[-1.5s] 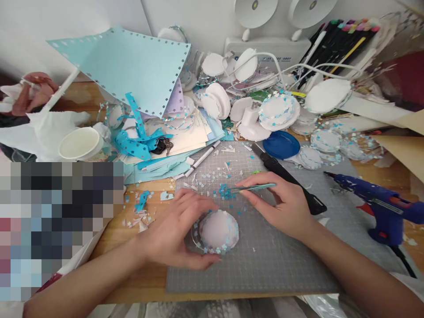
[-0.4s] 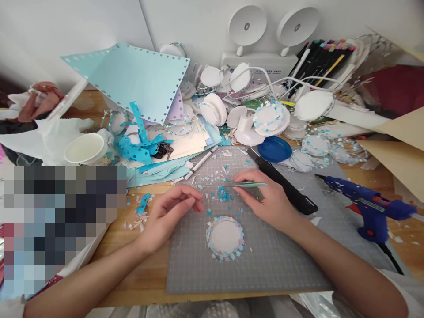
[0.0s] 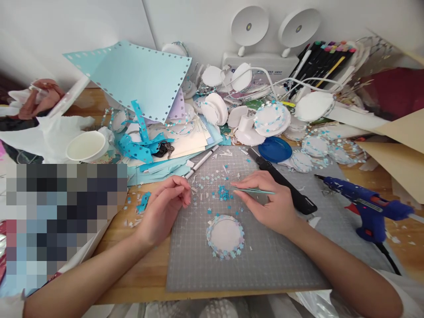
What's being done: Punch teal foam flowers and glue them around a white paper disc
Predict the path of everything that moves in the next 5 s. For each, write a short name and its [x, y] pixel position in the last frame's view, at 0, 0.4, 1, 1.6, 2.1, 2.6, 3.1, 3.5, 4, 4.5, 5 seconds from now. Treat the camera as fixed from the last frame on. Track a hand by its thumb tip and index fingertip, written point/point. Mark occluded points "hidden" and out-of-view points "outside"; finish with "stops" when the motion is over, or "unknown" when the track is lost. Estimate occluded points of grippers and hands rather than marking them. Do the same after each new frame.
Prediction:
teal tweezers: [254, 191] [245, 199] [247, 197] [245, 204] [252, 207] [250, 221] [248, 206] stops
small teal foam flower: hidden hidden hidden hidden [213, 201] [209, 208] stops
left hand: [184, 186]/[189, 190] [187, 191]/[192, 193] [193, 194]/[197, 196] [198, 198]/[201, 200] [210, 212]/[210, 205] [207, 210]/[208, 210] [208, 212]/[210, 213] stops
right hand: [239, 191]/[238, 189] [231, 198]/[229, 198] [230, 197]/[228, 196] [230, 200]/[227, 203] [236, 206]/[238, 209] [236, 218]/[237, 221] [235, 211]/[238, 208] [236, 209]/[238, 206] [235, 210]/[239, 207] [236, 209]/[240, 206] [238, 206]/[241, 205]

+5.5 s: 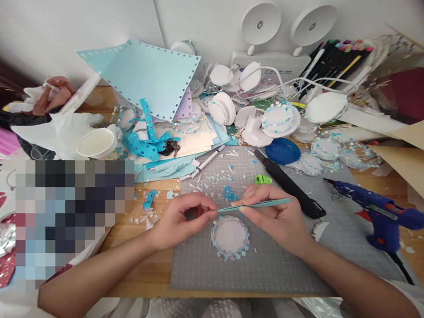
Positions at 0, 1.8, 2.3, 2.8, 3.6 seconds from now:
teal tweezers: [255, 205] [196, 236] [195, 238] [197, 239] [201, 240]
blue hot glue gun: [378, 208] [378, 208] [379, 210] [337, 202] [263, 187]
small teal foam flower: [218, 210] [205, 191] [206, 195] [207, 199] [214, 205]
left hand: [216, 213]/[217, 215] [206, 213]/[205, 231] [206, 215]/[204, 233] [208, 217]/[205, 234] [214, 223]/[208, 243]

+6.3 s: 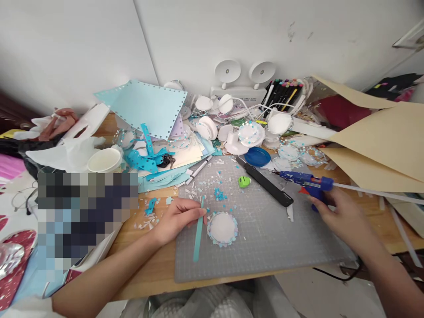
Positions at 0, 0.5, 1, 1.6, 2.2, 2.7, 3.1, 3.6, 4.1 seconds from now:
teal tweezers: [199, 230] [204, 232] [206, 234] [207, 233] [213, 234] [242, 229] [261, 187] [248, 185] [243, 192]
blue hot glue gun: [310, 183] [299, 188] [303, 188] [308, 180] [308, 184] stops
small teal foam flower: hidden hidden hidden hidden hidden hidden hidden [223, 200] [221, 209]
left hand: [206, 210]/[205, 226] [207, 204]/[212, 222] [206, 205]/[213, 221] [209, 204]/[214, 222] [212, 202]/[219, 221] [227, 199]/[210, 223] [231, 214]/[232, 209] [216, 212]/[219, 218] [214, 210]/[213, 219]
right hand: [311, 197]/[313, 192] [289, 227]/[283, 215] [307, 192]/[309, 187] [305, 178]/[305, 164] [292, 194]/[282, 186] [241, 218]/[227, 214] [247, 192]/[249, 189] [241, 189]/[243, 192] [236, 199]/[235, 200]

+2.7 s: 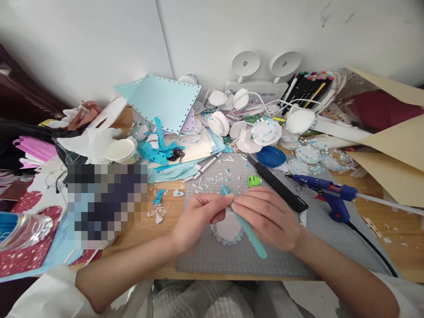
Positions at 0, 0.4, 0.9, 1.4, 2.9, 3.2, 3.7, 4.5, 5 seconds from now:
teal tweezers: [246, 228] [271, 187] [256, 184] [251, 190] [244, 190] [270, 172] [258, 185] [253, 193] [250, 199]
white paper disc with flower rim: [228, 228] [228, 228] [224, 224] [222, 225] [222, 230] [219, 232] [216, 234] [222, 231] [222, 231]
small teal foam flower: hidden hidden [229, 196] [226, 205] [226, 209] [223, 213] hidden hidden hidden
left hand: [233, 196]/[214, 218] [236, 212]/[238, 207] [221, 209]/[223, 214] [219, 206]/[218, 215] [218, 206]/[219, 217] [218, 210]/[216, 221] [220, 213]/[218, 226] [217, 205]/[215, 218] [218, 202]/[219, 203]
right hand: [246, 217]/[231, 211] [255, 191]/[257, 188] [249, 187]/[250, 191] [243, 198]/[241, 198] [239, 192]/[240, 194] [256, 179]/[261, 175] [242, 186]/[247, 183] [239, 195]/[243, 194] [238, 201]/[243, 201]

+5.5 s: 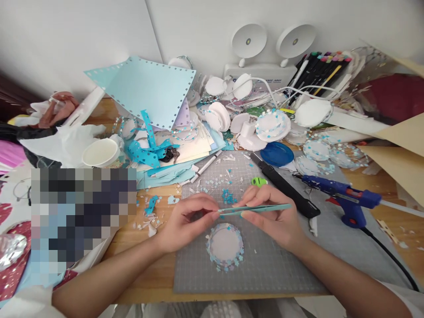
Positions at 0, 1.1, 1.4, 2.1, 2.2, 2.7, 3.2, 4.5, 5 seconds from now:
teal tweezers: [255, 209] [268, 196] [256, 206] [255, 202] [257, 202] [238, 240] [204, 225] [192, 233] [194, 233]
blue hot glue gun: [346, 196] [346, 196] [346, 196] [346, 196] [346, 196] [346, 196] [346, 196] [394, 194] [276, 178]
small pale teal foam flower: [219, 212] [223, 223] [224, 220] [225, 213] [223, 208] [215, 201] [206, 186] hidden [214, 201]
left hand: [218, 215]/[222, 219] [223, 225]/[227, 229] [224, 223]/[227, 227] [222, 221]/[226, 225] [222, 219]/[226, 223] [224, 216]/[222, 230] [210, 200]/[209, 215] [209, 208]/[204, 224] [211, 209]/[203, 225]
right hand: [244, 214]/[252, 210] [261, 197]/[264, 198] [247, 211]/[252, 209] [246, 206]/[254, 205] [246, 205]/[255, 205] [232, 230]/[225, 238] [230, 233]/[227, 224] [345, 195]/[382, 203] [260, 187]/[269, 187]

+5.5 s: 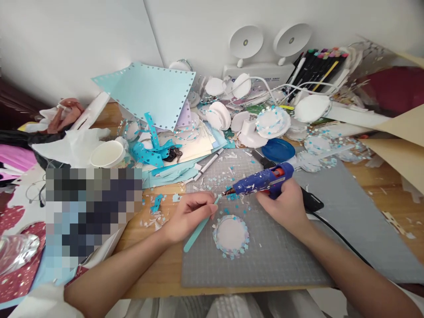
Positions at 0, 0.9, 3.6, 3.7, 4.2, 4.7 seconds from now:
teal tweezers: [201, 226] [201, 227] [201, 225] [204, 224] [231, 229] [253, 184]
blue hot glue gun: [265, 180] [264, 182] [347, 190] stops
small pale teal foam flower: [219, 196] [220, 197] hidden hidden hidden [233, 209]
left hand: [218, 204]/[209, 222] [219, 206]/[210, 223] [214, 200]/[213, 217] [212, 197]/[214, 211] [217, 197]/[218, 210] [222, 225]/[222, 228]
right hand: [260, 189]/[268, 189] [258, 189]/[266, 189] [258, 294]/[236, 294] [244, 252]/[221, 248] [224, 219]/[216, 222] [251, 184]/[249, 187]

